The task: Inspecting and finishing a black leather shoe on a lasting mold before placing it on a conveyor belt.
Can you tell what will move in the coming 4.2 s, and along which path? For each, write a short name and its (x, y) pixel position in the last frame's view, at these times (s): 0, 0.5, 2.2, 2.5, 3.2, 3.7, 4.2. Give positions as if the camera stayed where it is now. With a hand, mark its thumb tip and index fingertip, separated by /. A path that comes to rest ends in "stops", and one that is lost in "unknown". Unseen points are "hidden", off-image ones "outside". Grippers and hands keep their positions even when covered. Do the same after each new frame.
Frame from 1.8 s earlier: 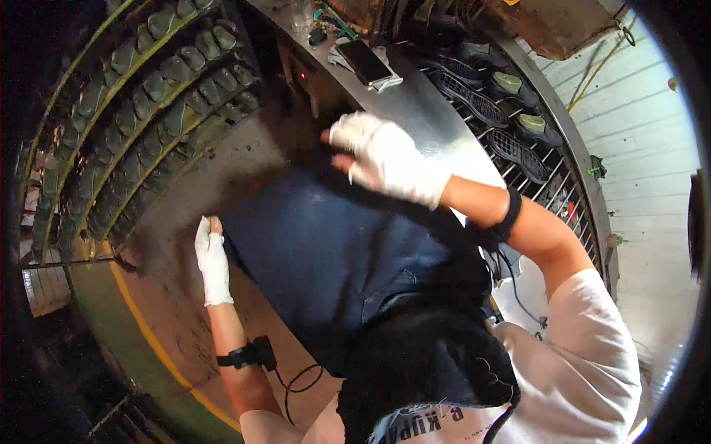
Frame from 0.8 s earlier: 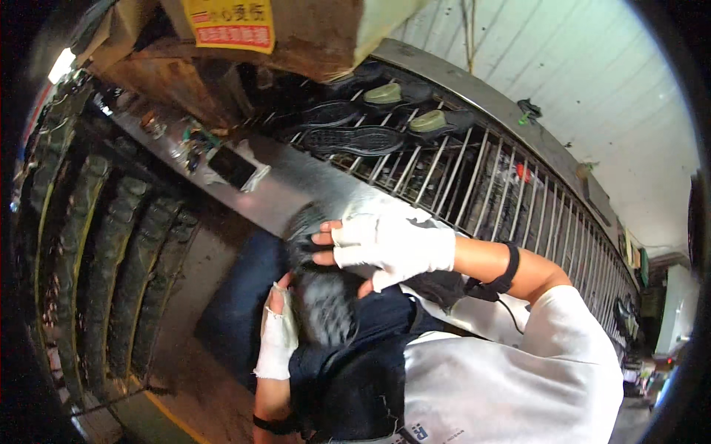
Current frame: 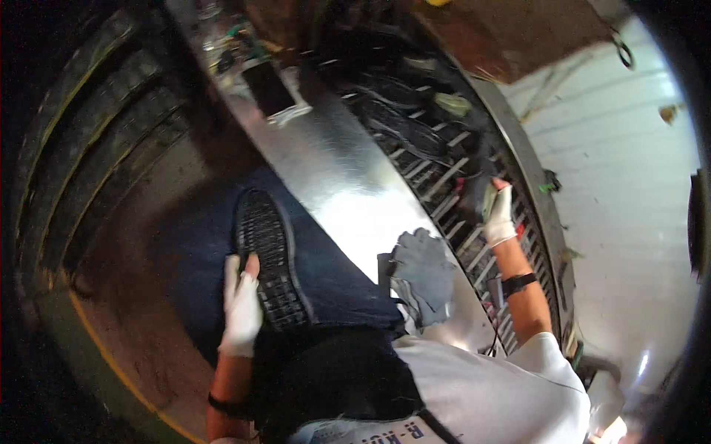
black rubber sole: (270, 261) (272, 247) (241, 205) (247, 220) (220, 286) (274, 227) (213, 200)
black leather shoe on green last: (478, 183) (266, 302) (250, 313) (246, 321) (240, 351) (268, 317) (209, 287)
left hand: (239, 267)/(244, 252) (180, 259)/(249, 221) (166, 248)/(221, 207) (195, 319)/(214, 226) (188, 363)/(168, 275) (256, 314)/(245, 228) (218, 269)/(165, 224)
right hand: (497, 179)/(474, 177) (323, 340)/(309, 253) (291, 269)/(267, 290) (292, 278)/(272, 300) (273, 333)/(254, 295) (279, 277)/(265, 172) (271, 331)/(275, 230)

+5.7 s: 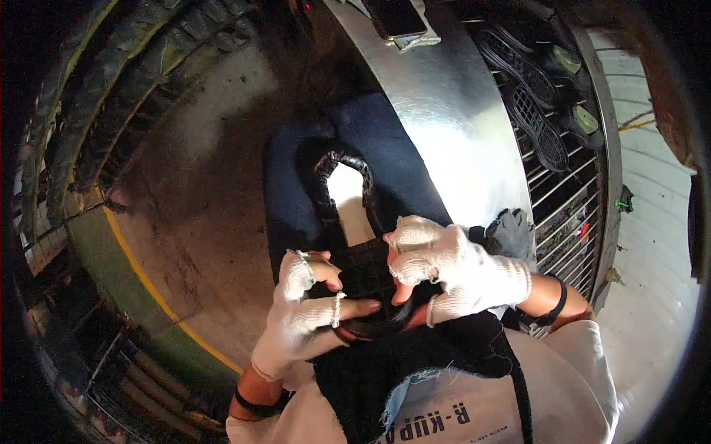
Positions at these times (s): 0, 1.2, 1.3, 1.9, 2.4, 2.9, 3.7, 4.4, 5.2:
black rubber sole: (367, 283) (378, 286) (413, 277) (353, 231) (409, 200) (552, 246) (556, 239) stops
black leather shoe on green last: (348, 205) (357, 243) (360, 272) (354, 286) (455, 211) (562, 238) (575, 281) stops
black rubber sole: (535, 128) (535, 128) (535, 128) (535, 128) (535, 128) (535, 128) (413, 190) (368, 211) (371, 199)
black leather shoe on green last: (585, 124) (585, 124) (585, 124) (585, 124) (585, 124) (585, 124) (585, 124) (568, 167) (476, 282)
left hand: (360, 319)/(366, 289) (344, 285)/(352, 205) (347, 307)/(320, 212) (258, 237)/(327, 188) (390, 195)/(395, 138) (339, 263)/(342, 255) (394, 192)/(366, 161) (307, 213)/(310, 185) (371, 161)/(339, 126)
right hand: (414, 307)/(398, 268) (411, 316)/(378, 221) (519, 280)/(409, 215) (417, 308)/(401, 276) (496, 228)/(471, 183) (572, 225)/(583, 214) (542, 169)/(554, 135) (582, 178)/(570, 164) (473, 227)/(419, 293)

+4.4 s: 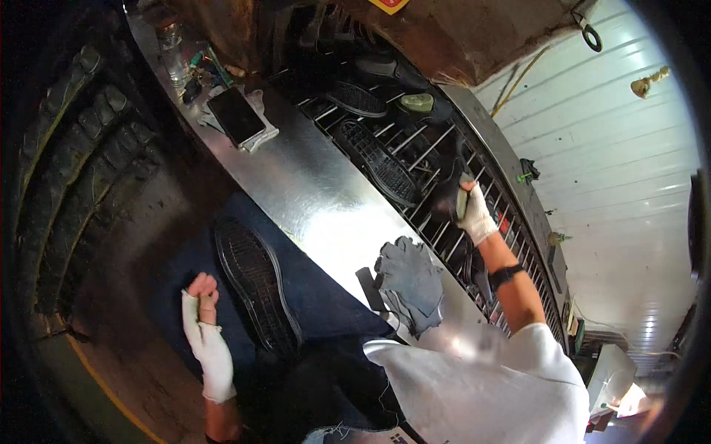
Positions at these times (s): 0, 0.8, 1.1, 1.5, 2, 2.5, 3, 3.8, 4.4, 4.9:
black rubber sole: (258, 285) (267, 279) (255, 295) (212, 275) (198, 239) (211, 242) (191, 298) (262, 255) (156, 256) (258, 284)
black leather shoe on green last: (450, 183) (328, 314) (349, 311) (279, 297) (247, 324) (242, 325) (206, 369) (278, 340) (205, 335) (290, 326)
left hand: (210, 294)/(212, 275) (248, 246)/(221, 225) (213, 253)/(224, 227) (144, 249)/(183, 207) (148, 260)/(202, 212) (153, 271)/(205, 219) (177, 381)/(141, 279) (269, 344)/(238, 250) (214, 299)/(136, 262) (307, 340)/(249, 305)
right hand: (467, 184)/(452, 180) (330, 267)/(303, 333) (355, 280)/(332, 321) (325, 252)/(280, 283) (290, 278)/(270, 306) (288, 285)/(274, 306) (251, 327)/(283, 343) (288, 269)/(286, 148) (283, 373)/(263, 269) (327, 317)/(321, 282)

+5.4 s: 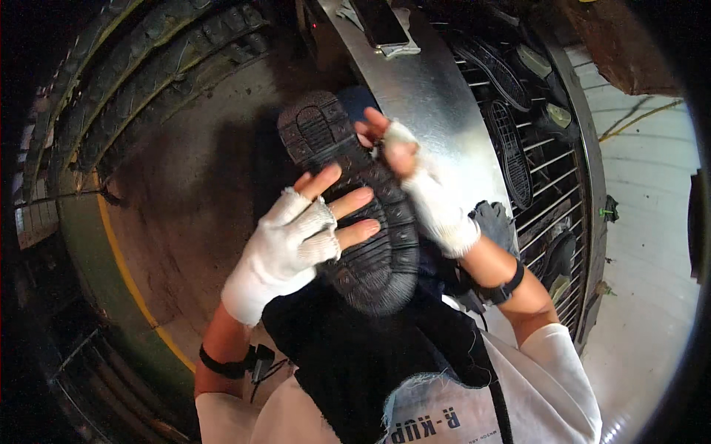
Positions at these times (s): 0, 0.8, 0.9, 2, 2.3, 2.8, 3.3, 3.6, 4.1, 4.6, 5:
black rubber sole: (353, 205) (344, 149) (339, 135) (337, 206) (336, 226) (350, 185) (414, 171) (548, 215) (565, 232) hidden hidden
black leather shoe on green last: (383, 183) (339, 146) (338, 136) (404, 128) (367, 201) (395, 180) (471, 172) (562, 220) (567, 253) stops
black rubber sole: (511, 153) (511, 153) (511, 153) (511, 153) (511, 153) (511, 153) (511, 153) (511, 153) (517, 148) (351, 172) (360, 170)
black leather shoe on green last: (560, 122) (560, 122) (560, 122) (560, 122) (560, 122) (560, 122) (560, 122) (560, 122) (560, 122) (560, 143) (557, 166)
left hand: (334, 242)/(370, 223) (340, 193)/(331, 150) (340, 174)/(324, 131) (399, 292)/(459, 111) (291, 99)/(292, 66) (316, 92)/(330, 64) (399, 134)/(379, 94) (348, 137)/(365, 135) (340, 121)/(363, 130) (348, 157)/(341, 148) (335, 147)/(324, 133)
right hand: (401, 153)/(377, 121) (369, 186)/(375, 159) (360, 169)/(367, 145) (464, 132)/(414, 149) (395, 219)/(374, 200) (395, 209)/(376, 192) (443, 178)/(419, 165) (558, 220)/(563, 216) (507, 167)/(532, 148) (568, 135)/(551, 146) (569, 156)/(556, 155)

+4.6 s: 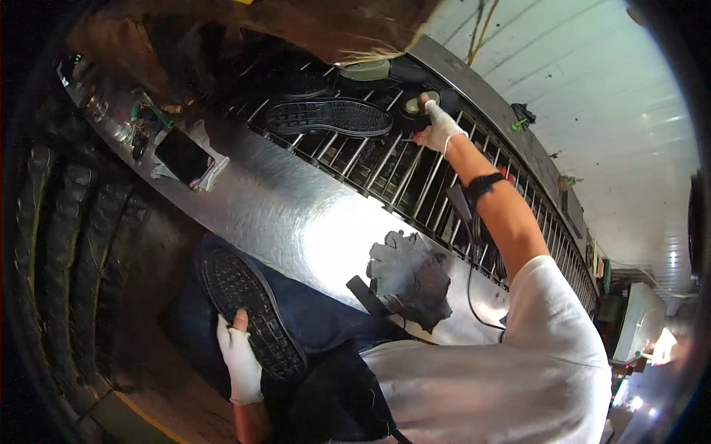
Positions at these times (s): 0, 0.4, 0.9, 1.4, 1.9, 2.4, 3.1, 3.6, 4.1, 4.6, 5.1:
black rubber sole: (253, 313) (254, 314) (254, 324) (253, 333) (162, 328) (180, 325) (202, 375) (206, 342) (146, 376) (232, 356) (258, 347)
black leather shoe on green last: (422, 105) (430, 135) (256, 363) (262, 325) (235, 379) (241, 380) (241, 420) (240, 403) (195, 399) (265, 366) (242, 351)
left hand: (239, 312)/(234, 298) (223, 319)/(212, 304) (164, 342)/(179, 286) (196, 282)/(190, 267) (130, 354)/(151, 288) (144, 373)/(165, 298) (201, 437)/(172, 357) (222, 417)/(191, 332) (199, 380)/(134, 351) (302, 382)/(230, 353) (279, 388)/(288, 369)
right hand: (421, 94)/(417, 112) (435, 116)/(423, 124) (305, 327)/(288, 313) (284, 297)/(279, 308) (264, 332)/(258, 348) (268, 326)/(264, 345) (263, 377)/(260, 354) (247, 358)/(202, 290) (273, 422)/(220, 316) (316, 373)/(295, 307) (249, 311)/(238, 289)

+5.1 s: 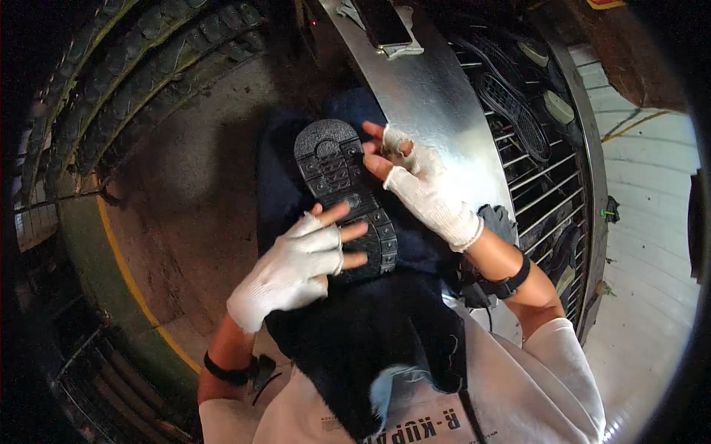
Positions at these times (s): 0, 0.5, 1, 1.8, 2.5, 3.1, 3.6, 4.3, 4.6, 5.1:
black rubber sole: (347, 200) (340, 181) (353, 199) (324, 126) (456, 178) (343, 151) (327, 160) (323, 252) (371, 208) (553, 230)
black leather shoe on green last: (371, 180) (350, 161) (332, 145) (322, 107) (383, 165) (321, 217) (339, 237) (358, 235) (408, 197) (564, 231)
left hand: (322, 259)/(358, 243) (322, 150)/(310, 112) (344, 229)/(337, 183) (316, 130)/(308, 102) (342, 224)/(276, 132) (189, 175)/(225, 132) (245, 219)/(310, 144) (325, 164)/(293, 97) (404, 164)/(406, 87) (278, 174)/(299, 164)
right hand: (378, 158)/(370, 135) (350, 129)/(341, 119) (378, 214)/(379, 177) (340, 131)/(343, 101) (550, 133)/(433, 78) (435, 250)/(377, 187) (343, 258)/(366, 127) (394, 240)/(365, 207) (443, 192)/(417, 184) (550, 231)/(567, 218)

